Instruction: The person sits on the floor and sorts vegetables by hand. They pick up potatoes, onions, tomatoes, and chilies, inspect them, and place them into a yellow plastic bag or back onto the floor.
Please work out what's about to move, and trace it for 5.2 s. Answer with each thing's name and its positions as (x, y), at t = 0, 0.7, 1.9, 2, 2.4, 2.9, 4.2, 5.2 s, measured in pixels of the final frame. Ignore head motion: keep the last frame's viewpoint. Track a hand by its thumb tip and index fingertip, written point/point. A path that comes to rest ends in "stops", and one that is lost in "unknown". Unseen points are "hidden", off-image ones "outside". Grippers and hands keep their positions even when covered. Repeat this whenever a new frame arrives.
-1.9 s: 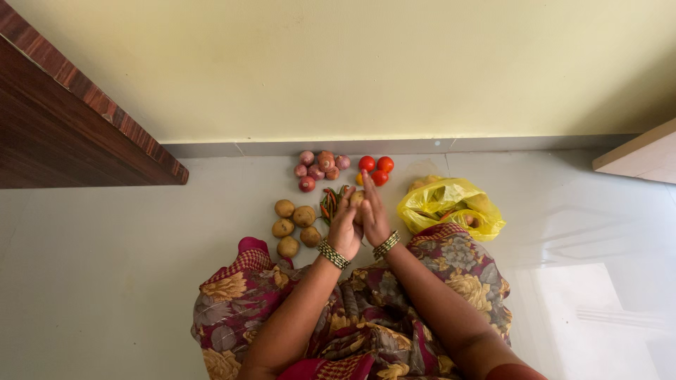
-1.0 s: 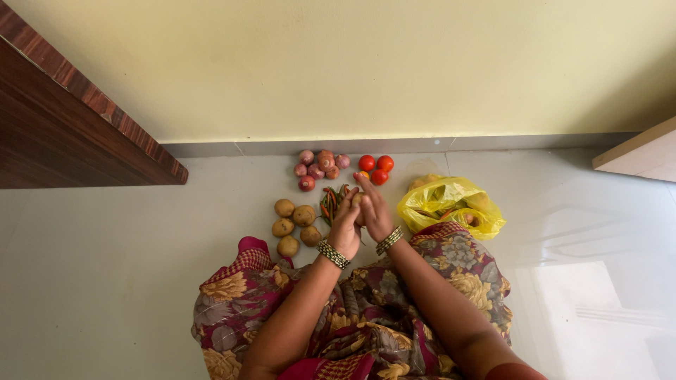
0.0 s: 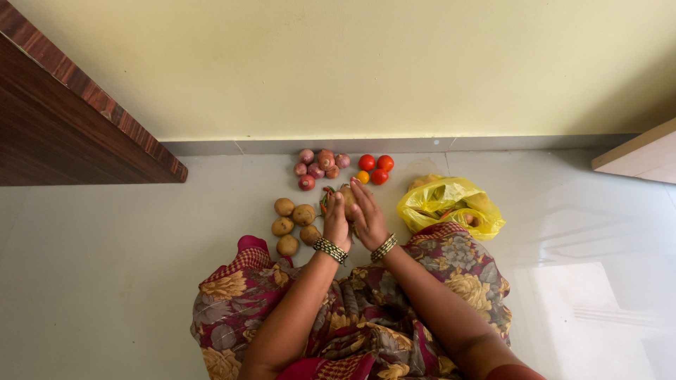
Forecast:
light brown potato: (348, 201) (344, 202) (332, 193) (338, 196) (363, 214) (330, 191) (338, 194) (334, 196)
left hand: (333, 194)/(346, 188) (341, 193)/(345, 189) (314, 188)/(333, 181) (320, 188)/(341, 182) (361, 207)/(366, 194) (316, 187)/(329, 180) (324, 190)/(341, 184) (323, 189)/(329, 183)
right hand: (354, 206)/(353, 182) (352, 207)/(350, 185) (338, 225)/(330, 201) (340, 219)/(332, 197) (367, 190)/(355, 181) (337, 226)/(334, 196) stops

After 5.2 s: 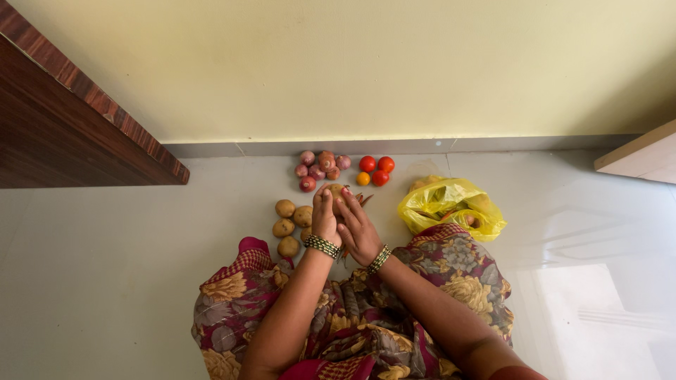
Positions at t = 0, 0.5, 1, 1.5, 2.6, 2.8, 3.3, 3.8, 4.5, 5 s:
light brown potato: (335, 196) (362, 212) hidden hidden hidden (361, 213) (336, 198) (334, 198) (333, 198) (357, 209)
left hand: (324, 190)/(330, 184) (355, 199)/(361, 195) (335, 195)/(343, 187) (341, 197)/(350, 187) (341, 198)/(350, 187) (354, 205)/(362, 192) (322, 193)/(341, 185) (343, 200)/(358, 188) (323, 193)/(332, 183) (347, 202)/(360, 187)
right hand: (339, 226)/(338, 198) (377, 191)/(354, 189) (344, 222)/(345, 192) (349, 217)/(351, 185) (346, 222)/(349, 189) (371, 198)/(365, 176) (341, 232)/(343, 198) (354, 209)/(348, 188) (340, 229)/(341, 200) (360, 203)/(359, 180)

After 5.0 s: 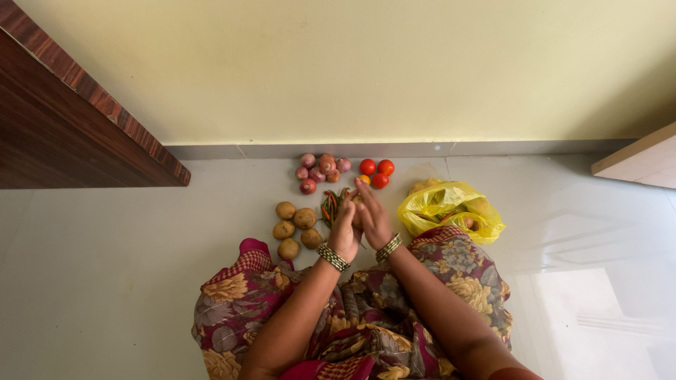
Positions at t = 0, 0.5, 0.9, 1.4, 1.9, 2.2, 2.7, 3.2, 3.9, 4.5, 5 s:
light brown potato: (357, 209) (343, 204) (337, 196) (356, 211) (333, 199) (342, 205) (358, 214) (360, 214) (364, 214) (352, 205) (335, 228)
left hand: (348, 203)/(361, 188) (332, 196)/(347, 186) (321, 192)/(335, 184) (353, 203)/(359, 192) (326, 193)/(329, 186) (333, 198)/(349, 188) (359, 204)/(356, 199) (329, 198)/(340, 195) (358, 206)/(364, 196) (348, 202)/(349, 191) (266, 184)/(264, 175)
right hand: (361, 204)/(359, 181) (342, 222)/(346, 191) (340, 231)/(338, 202) (361, 200)/(356, 185) (340, 227)/(340, 200) (348, 217)/(343, 193) (369, 197)/(355, 199) (338, 222)/(332, 201) (376, 191)/(373, 173) (349, 210)/(355, 187) (333, 241)/(328, 218)

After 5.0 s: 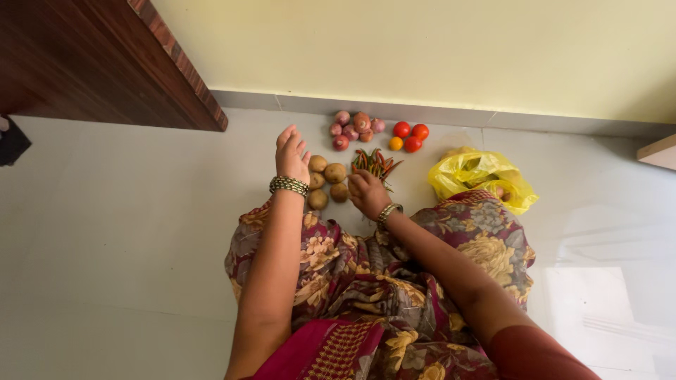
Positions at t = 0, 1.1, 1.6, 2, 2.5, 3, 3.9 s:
light brown potato: (356, 185) (319, 186) stops
small red onion: hidden hidden hidden hidden hidden (439, 172) (379, 150)
left hand: (295, 133)/(293, 126) (354, 167)/(352, 162) (377, 185)/(374, 180) (383, 188)/(380, 182) (384, 189)/(379, 182) (382, 175)/(379, 168) (384, 154)/(383, 142)
right hand: (352, 198)/(349, 176) (455, 189)/(467, 183) (467, 169)/(470, 169) (449, 165)/(457, 160) (447, 162)/(451, 161) (432, 179)/(442, 163) (388, 161)/(391, 134)

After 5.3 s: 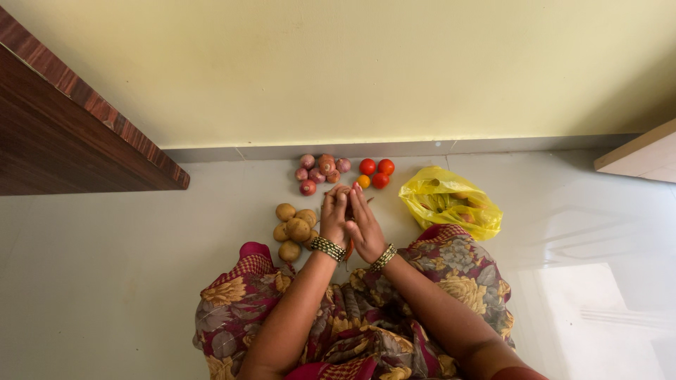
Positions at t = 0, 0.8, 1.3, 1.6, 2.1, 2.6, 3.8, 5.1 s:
small red onion: (348, 206) (352, 204) (373, 217) (364, 214) (349, 207) (357, 205) (345, 204) hidden
left hand: (341, 192)/(347, 187) (349, 195)/(352, 189) (369, 208)/(380, 205) (357, 200)/(363, 197) (339, 195)/(352, 192) (351, 198)/(359, 194) (332, 192)/(345, 188) (347, 197)/(357, 191)
right hand: (348, 220)/(356, 188) (354, 211)/(361, 183) (384, 189)/(375, 173) (365, 204)/(367, 179) (348, 220)/(353, 188) (360, 208)/(364, 180) (346, 223)/(350, 191) (357, 213)/(360, 183)

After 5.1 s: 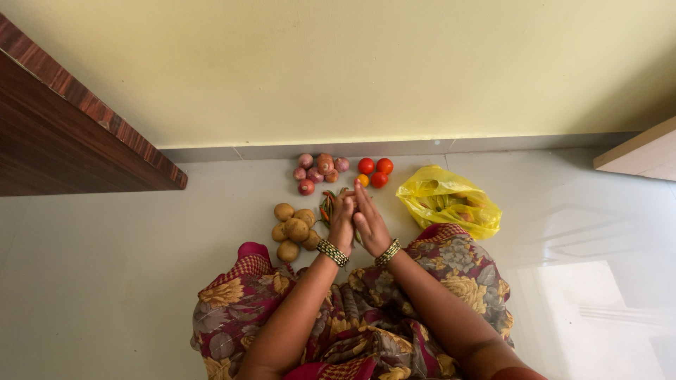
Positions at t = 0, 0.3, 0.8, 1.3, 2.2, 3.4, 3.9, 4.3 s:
small red onion: hidden (365, 219) (348, 209) (353, 208) (343, 205) hidden hidden (349, 205)
left hand: (345, 197)/(355, 191) (359, 203)/(362, 194) (337, 194)/(347, 188) (349, 198)/(354, 194) (331, 190)/(341, 187) (341, 193)/(355, 190) (346, 190)/(357, 186) (336, 191)/(349, 189)
right hand: (356, 213)/(358, 183) (373, 198)/(370, 177) (344, 223)/(350, 190) (357, 210)/(354, 188) (346, 214)/(348, 184) (353, 212)/(355, 185) (355, 207)/(360, 182) (349, 215)/(354, 185)

